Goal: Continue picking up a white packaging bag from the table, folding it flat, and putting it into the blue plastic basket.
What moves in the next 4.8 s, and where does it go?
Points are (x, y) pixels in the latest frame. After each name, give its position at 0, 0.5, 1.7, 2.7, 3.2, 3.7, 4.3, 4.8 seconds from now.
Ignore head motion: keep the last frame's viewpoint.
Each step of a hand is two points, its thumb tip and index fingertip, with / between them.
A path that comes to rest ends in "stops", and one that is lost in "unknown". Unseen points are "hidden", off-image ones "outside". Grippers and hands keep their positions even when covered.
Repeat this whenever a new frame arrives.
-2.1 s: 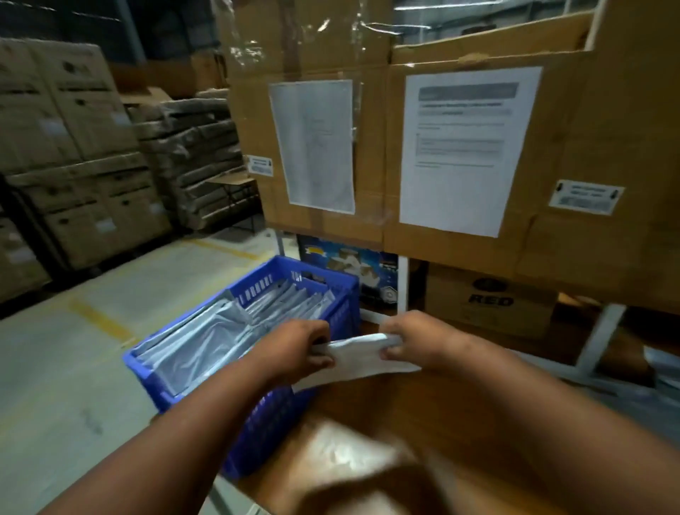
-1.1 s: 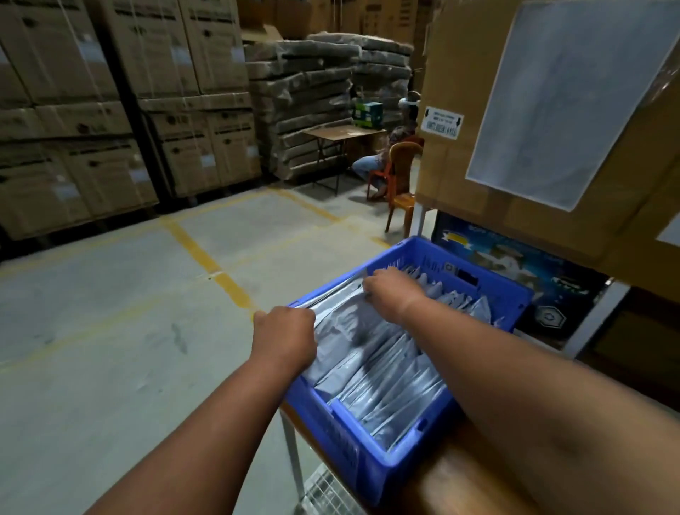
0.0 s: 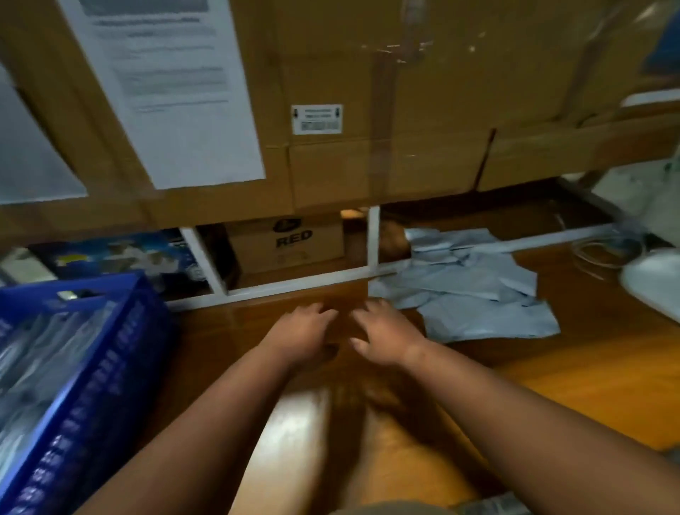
white packaging bag: (480, 317) (485, 309) (305, 399) (292, 401) (298, 410) (305, 394) (309, 397) (325, 412)
left hand: (338, 347)/(338, 307) (455, 344)/(447, 314) (302, 443)/(287, 394) (286, 435)/(273, 394) (288, 431)/(275, 399) (310, 415)/(298, 382) (310, 415)/(299, 386) (349, 405)/(326, 375)
right hand: (347, 339)/(351, 313) (484, 332)/(474, 312) (316, 439)/(304, 403) (283, 422)/(279, 386) (287, 416)/(284, 386) (308, 410)/(305, 375) (306, 407)/(303, 371) (339, 413)/(328, 374)

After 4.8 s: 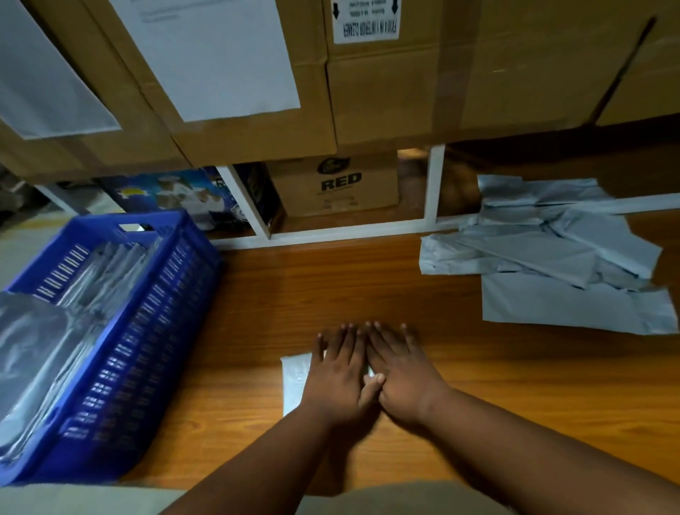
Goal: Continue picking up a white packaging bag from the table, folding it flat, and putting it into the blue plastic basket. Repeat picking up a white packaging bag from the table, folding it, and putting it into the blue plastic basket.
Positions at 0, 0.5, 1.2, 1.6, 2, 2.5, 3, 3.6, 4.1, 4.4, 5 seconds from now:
white packaging bag: (348, 382) (345, 385) (326, 370) (239, 326) (100, 318) (45, 362) (35, 373) (41, 355) stops
left hand: (379, 374)/(361, 336) (379, 372)/(361, 330) (312, 405)/(305, 340) (191, 346)/(184, 338) (14, 365)/outside outside outside outside (169, 303)/(164, 289) (332, 300)/(330, 268) (509, 333)/(510, 300)
right hand: (368, 378)/(363, 336) (360, 373)/(360, 328) (322, 388)/(309, 333) (229, 327)/(227, 323) (44, 300)/(38, 296) (7, 332)/(3, 333) outside (5, 344)/outside (169, 281)/(157, 277) (331, 282)/(330, 264) (550, 328)/(551, 301)

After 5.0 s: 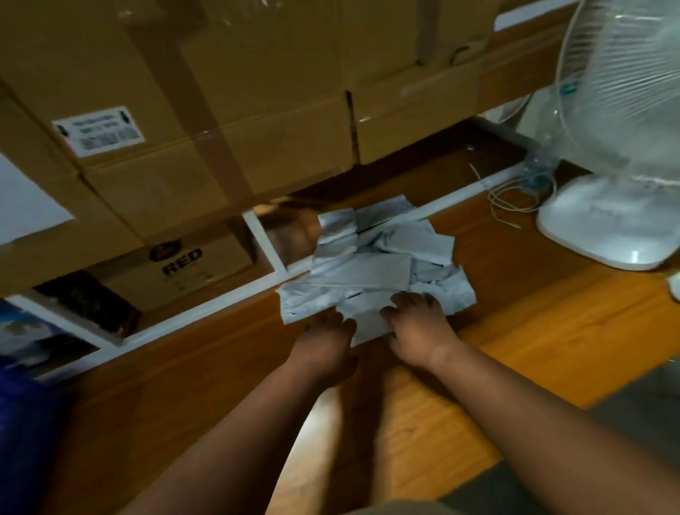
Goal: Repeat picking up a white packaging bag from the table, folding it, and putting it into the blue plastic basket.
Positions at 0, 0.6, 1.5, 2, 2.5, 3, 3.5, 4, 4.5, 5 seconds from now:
white packaging bag: (377, 317) (365, 341) (165, 486) (180, 478) (163, 505) (170, 501) (194, 490) (178, 498) (189, 484) (188, 483)
left hand: (355, 357)/(351, 325) (349, 407)/(340, 357) outside (180, 513)/(173, 481) (231, 496)/(211, 444) (233, 496)/(210, 446) (238, 456)/(219, 425) outside/(166, 476) (186, 513)/(167, 469) (183, 511)/(164, 467)
right hand: (387, 337)/(384, 312) (372, 368)/(360, 353) (197, 503)/(189, 457) (229, 426)/(233, 394) (252, 457)/(249, 444) (260, 421)/(258, 425) (235, 440)/(234, 431) (221, 460)/(212, 434) (184, 507)/(178, 460) (176, 509)/(171, 459)

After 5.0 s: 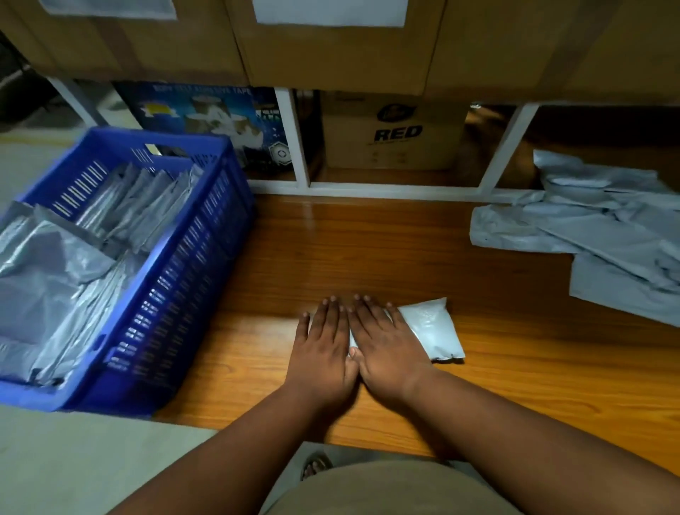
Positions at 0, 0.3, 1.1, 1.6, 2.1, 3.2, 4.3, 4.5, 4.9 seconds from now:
white packaging bag: (390, 333) (391, 331) (384, 335) (382, 336) (381, 347) (384, 345) (72, 252) (55, 291) (56, 298)
left hand: (356, 349)/(343, 307) (372, 341)/(363, 297) (386, 346)/(375, 304) (393, 343)/(385, 302) (416, 345)/(408, 302) (415, 344)/(393, 306) outside outside outside
right hand: (350, 345)/(350, 305) (372, 334)/(369, 296) (384, 338)/(384, 300) (394, 334)/(392, 293) (415, 333)/(416, 294) (416, 342)/(398, 290) (70, 216)/(63, 206) (60, 245)/(60, 238) (45, 252)/(48, 243)

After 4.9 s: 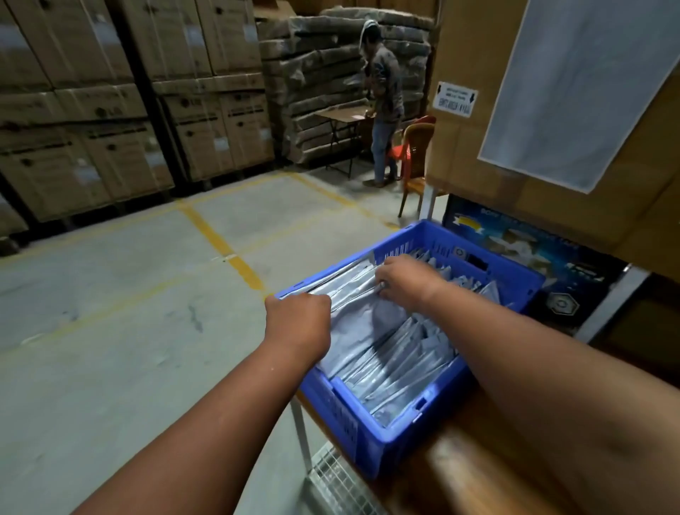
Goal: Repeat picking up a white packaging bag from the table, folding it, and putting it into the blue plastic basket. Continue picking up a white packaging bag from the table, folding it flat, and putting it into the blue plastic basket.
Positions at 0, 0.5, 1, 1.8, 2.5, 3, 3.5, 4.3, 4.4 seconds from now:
white packaging bag: (354, 324) (394, 335) stops
left hand: (307, 321)/(318, 316) (458, 341)/(445, 320) outside outside outside outside outside outside outside
right hand: (379, 294)/(381, 288) (449, 324)/(441, 308) outside outside outside outside outside outside outside

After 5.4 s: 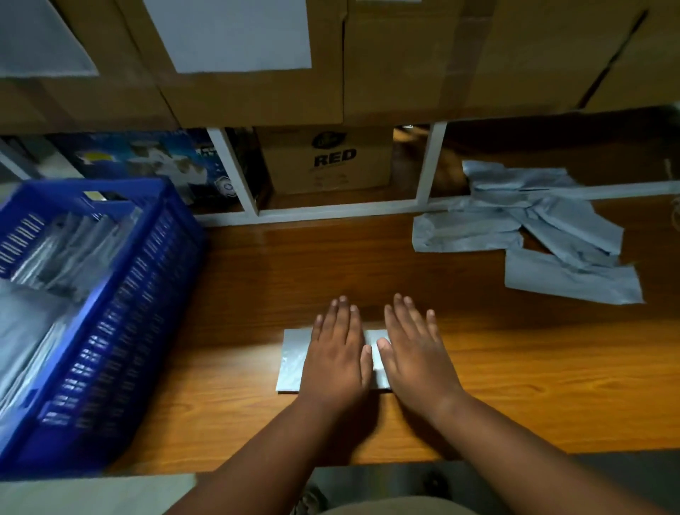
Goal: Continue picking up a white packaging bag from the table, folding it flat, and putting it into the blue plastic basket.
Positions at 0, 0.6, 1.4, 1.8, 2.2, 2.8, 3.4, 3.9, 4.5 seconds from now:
white packaging bag: (346, 360) (348, 358) (340, 356) (345, 354) (346, 355) (341, 359) (273, 328) (43, 286) outside
left hand: (365, 344)/(353, 309) (340, 351)/(331, 318) (315, 345)/(304, 311) (313, 356)/(306, 318) (311, 358)/(306, 318) (329, 370)/(326, 321) (255, 324)/(249, 316) (1, 308)/outside outside
right hand: (383, 338)/(387, 304) (347, 350)/(354, 322) (322, 341)/(328, 312) (316, 354)/(317, 317) (317, 354)/(319, 318) (351, 387)/(334, 318) (300, 311)/(292, 303) (92, 231)/(94, 230) outside

